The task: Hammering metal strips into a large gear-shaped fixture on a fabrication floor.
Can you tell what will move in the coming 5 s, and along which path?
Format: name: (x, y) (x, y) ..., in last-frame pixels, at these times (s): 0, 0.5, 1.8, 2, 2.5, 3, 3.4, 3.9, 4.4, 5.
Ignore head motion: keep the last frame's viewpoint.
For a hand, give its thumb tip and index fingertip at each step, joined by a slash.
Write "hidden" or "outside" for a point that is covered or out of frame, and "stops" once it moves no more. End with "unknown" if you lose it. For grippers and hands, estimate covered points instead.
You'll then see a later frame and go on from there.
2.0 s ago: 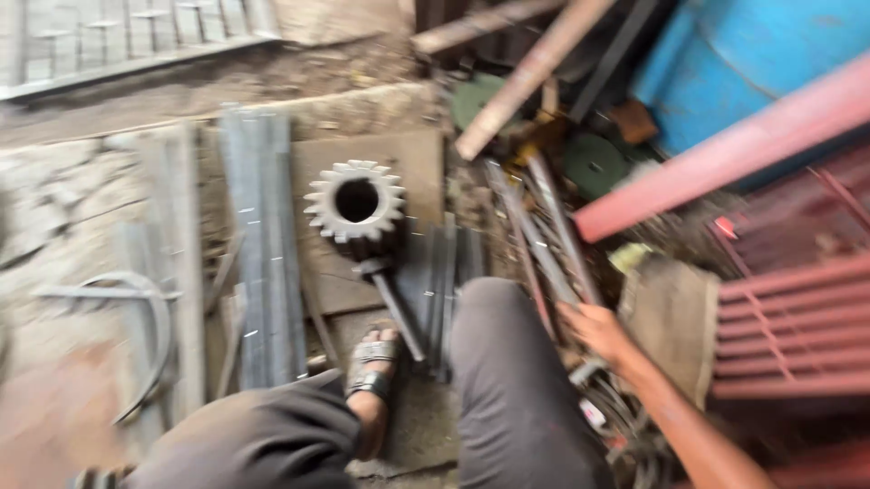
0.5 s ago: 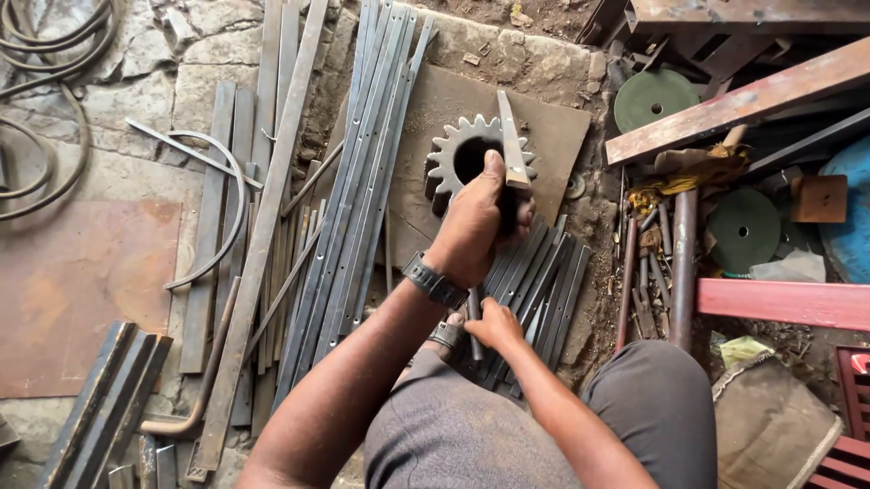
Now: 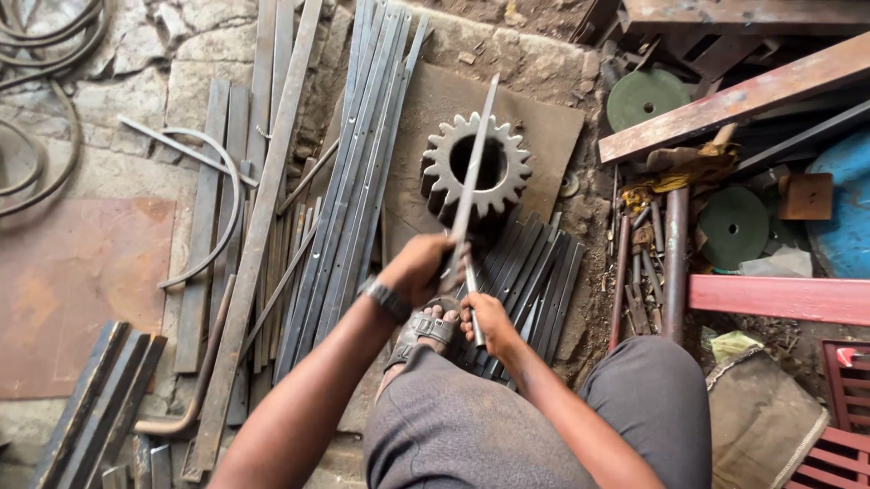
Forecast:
long flat metal strip with holes: (474, 166) (480, 133) (509, 126) (505, 130) (490, 151) (500, 108) (483, 122) (468, 171) (480, 160) (495, 136)
metal-handled hammer: (469, 276) (643, 172) (531, 223) (528, 228) (530, 214) (634, 177) (515, 180) (504, 173) (519, 219) (519, 222)
left hand: (450, 233)/(463, 247) (442, 229)/(443, 261) (493, 138)/(528, 157) (504, 152)/(524, 168) (491, 191)/(505, 203) (466, 205)/(470, 225) (456, 219)/(463, 243) (423, 290)/(425, 308) (482, 212)/(484, 232) (498, 146)/(506, 182)
right hand: (466, 300)/(463, 304) (588, 244)/(578, 235) (512, 270)/(526, 274) (509, 271)/(526, 272) (513, 264)/(523, 271) (575, 240)/(565, 242) (515, 236)/(523, 258) (504, 221)/(517, 240) (510, 264)/(524, 277) (506, 262)/(514, 274)

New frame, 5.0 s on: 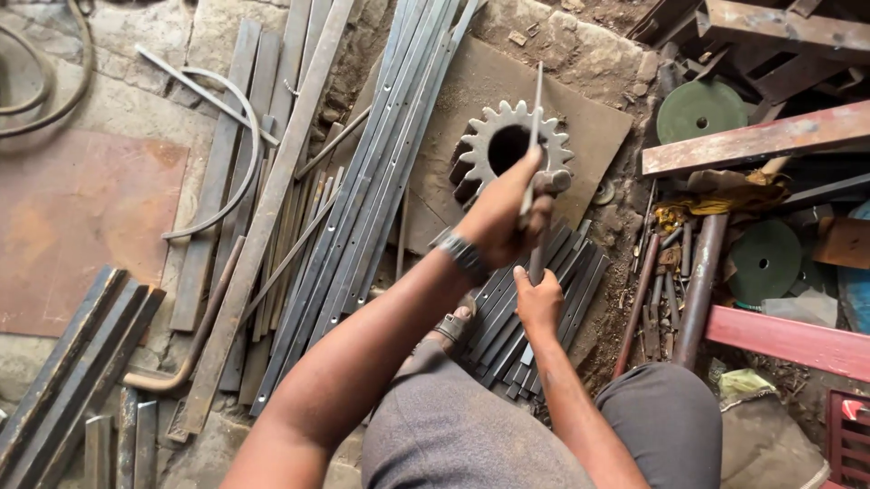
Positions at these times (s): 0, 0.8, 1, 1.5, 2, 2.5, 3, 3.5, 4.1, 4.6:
long flat metal strip with holes: (534, 139) (474, 223) (470, 203) (539, 162) (541, 163) (489, 189) (482, 193) (531, 162) (535, 158) (500, 180)
metal-handled hammer: (540, 231) (533, 198) (538, 226) (541, 248) (538, 281) (662, 211) (558, 183) (558, 228) (547, 270) (677, 200)
left hand: (535, 150)/(537, 189) (401, 331)/(406, 354) (403, 314)/(410, 334) (532, 178)/(552, 207) (528, 154)/(553, 191) (439, 284)/(446, 308) (431, 289)/(434, 305) (533, 178)/(557, 206) (530, 164)/(549, 184) (453, 284)/(448, 305)
right hand: (516, 268)/(521, 280) (516, 241)/(525, 266) (525, 261)/(535, 281) (519, 273)/(522, 292) (519, 273)/(521, 292) (604, 260)/(578, 257) (530, 230)/(533, 255) (529, 272)/(537, 287) (528, 273)/(535, 286) (604, 238)/(580, 248)

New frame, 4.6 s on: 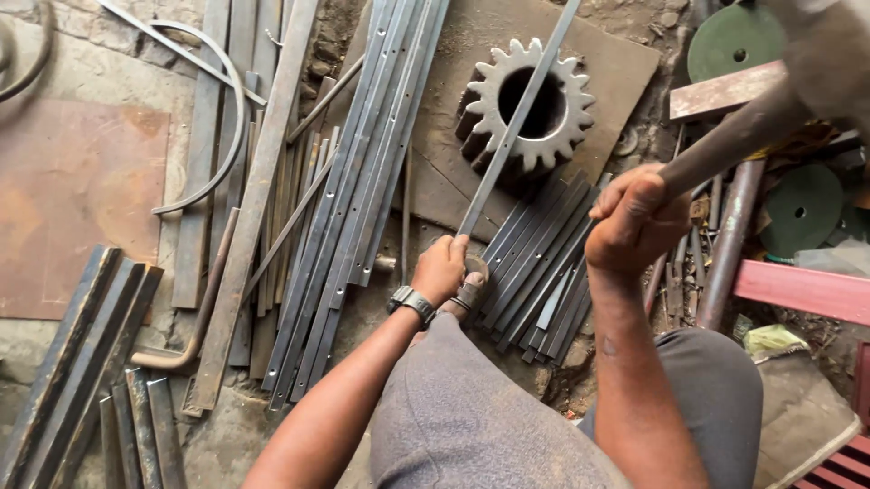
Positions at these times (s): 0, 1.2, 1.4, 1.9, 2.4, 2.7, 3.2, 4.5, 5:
long flat metal strip with holes: (519, 115) (563, 81) (519, 107) (511, 121) (535, 113) (578, 75) (579, 70) (533, 114) (584, 74)
metal-handled hammer: (748, 129) (577, 169) (594, 138) (548, 109) (588, 165) (581, 206) (578, 210) (584, 165) (569, 222)
left hand: (465, 235)/(460, 257) (557, 90)/(574, 144) (481, 197)/(490, 224) (464, 221)/(470, 242) (504, 203)/(507, 229) (574, 80)/(594, 104) (566, 56)/(596, 98) (503, 213)/(505, 240) (581, 75)/(606, 99)
right hand: (649, 180)/(615, 193) (551, 220)/(552, 230) (579, 191)/(569, 213) (552, 153)/(557, 187) (563, 202)/(562, 228) (558, 209)/(559, 228) (556, 207)/(560, 226) (559, 206)/(561, 228) (546, 215)/(557, 231)

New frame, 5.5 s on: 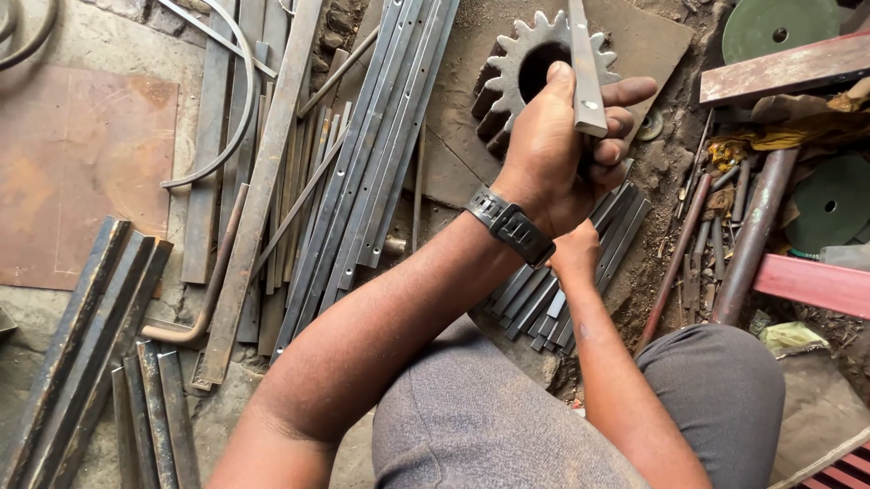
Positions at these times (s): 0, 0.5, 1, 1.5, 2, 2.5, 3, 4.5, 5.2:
long flat metal strip with holes: (583, 61) (566, 64) (560, 71) (532, 107) (567, 43) (576, 15) (580, 65) hidden hidden
metal-handled hammer: (588, 187) (601, 152) (592, 173) (582, 170) (695, 94) (603, 143) (588, 162) (513, 222) (531, 242)
left hand: (555, 60)/(650, 85) (540, 67)/(593, 79) (556, 93)/(583, 133) (478, 214)/(479, 196) (527, 132)/(476, 123) (510, 142)/(478, 139) (557, 148)/(554, 188) (393, 204)/(369, 160) (399, 328)/(402, 318)
right hand: (546, 217)/(555, 222) (544, 226)/(554, 225) (546, 217)/(551, 231) (558, 213)/(552, 239) (619, 186)/(602, 195) (578, 190)/(569, 224) (561, 200)/(558, 227) (504, 236)/(516, 238) (460, 232)/(473, 227)

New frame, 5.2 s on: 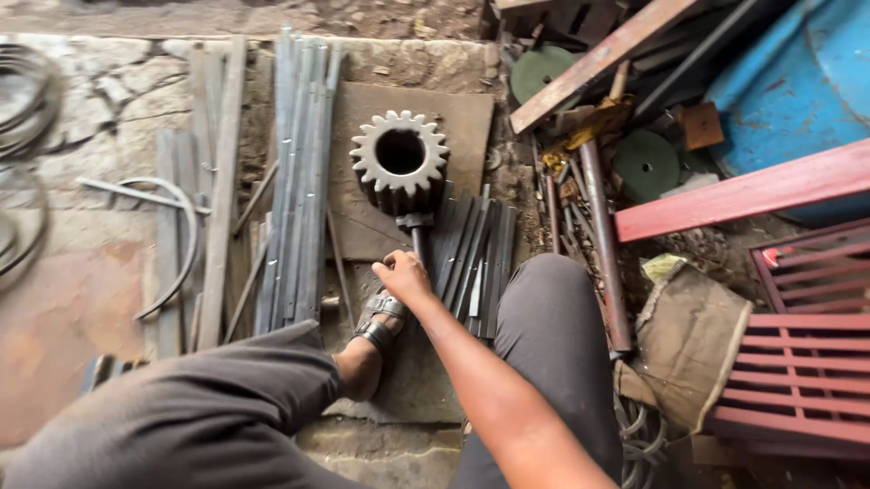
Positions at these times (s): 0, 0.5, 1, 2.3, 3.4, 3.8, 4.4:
left hand: (370, 378)/(371, 370) outside outside (85, 462)/(80, 442) (326, 197)/(313, 205) (401, 253)/(397, 235) (386, 278)/(378, 276)
right hand: (375, 265)/(388, 260) (377, 229)/(383, 234) (386, 242)/(391, 248) (451, 290)/(455, 290) (487, 309)/(503, 308) (484, 305)/(497, 312) (481, 299)/(492, 302)

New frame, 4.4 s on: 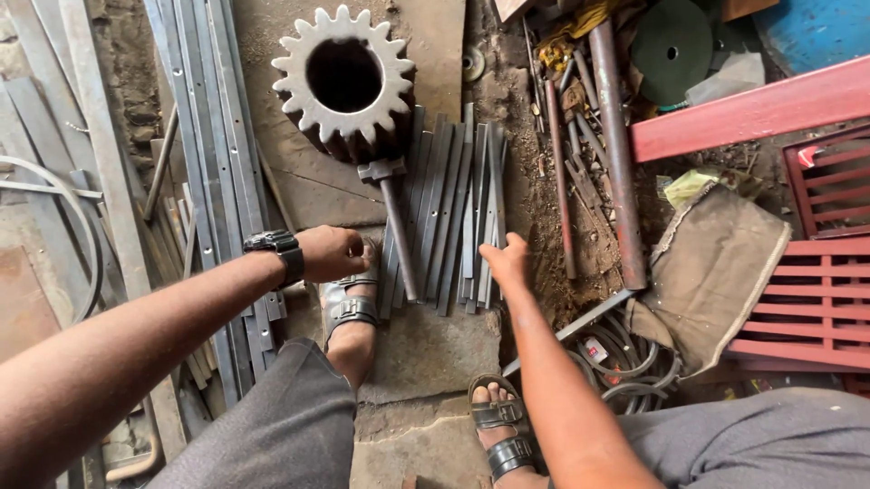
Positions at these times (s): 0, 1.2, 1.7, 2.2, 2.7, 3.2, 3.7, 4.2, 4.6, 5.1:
bunch of short metal strips: hidden (294, 182) (344, 171) (319, 160) (322, 175) (329, 178) (323, 178) (352, 145) (297, 159) (316, 165)
short flat metal strip: hidden hidden hidden (484, 172) (484, 208) (542, 201) stops
left hand: (367, 264)/(355, 258) (318, 162)/(317, 183) (361, 171)/(362, 180) (352, 165)/(337, 167) (351, 175)/(340, 188) (354, 177)/(342, 190) (349, 178)/(342, 193) (356, 133)/(381, 158) (335, 152)/(325, 168) (344, 165)/(339, 176)
right hand: (486, 249)/(498, 250) (492, 246)/(501, 237) (493, 228)/(495, 227) (470, 202)/(476, 203) (483, 233)/(492, 228) (484, 237)/(487, 234) (478, 244)/(495, 233) (415, 176)/(411, 172) (467, 230)/(483, 214) (466, 223)/(477, 205)

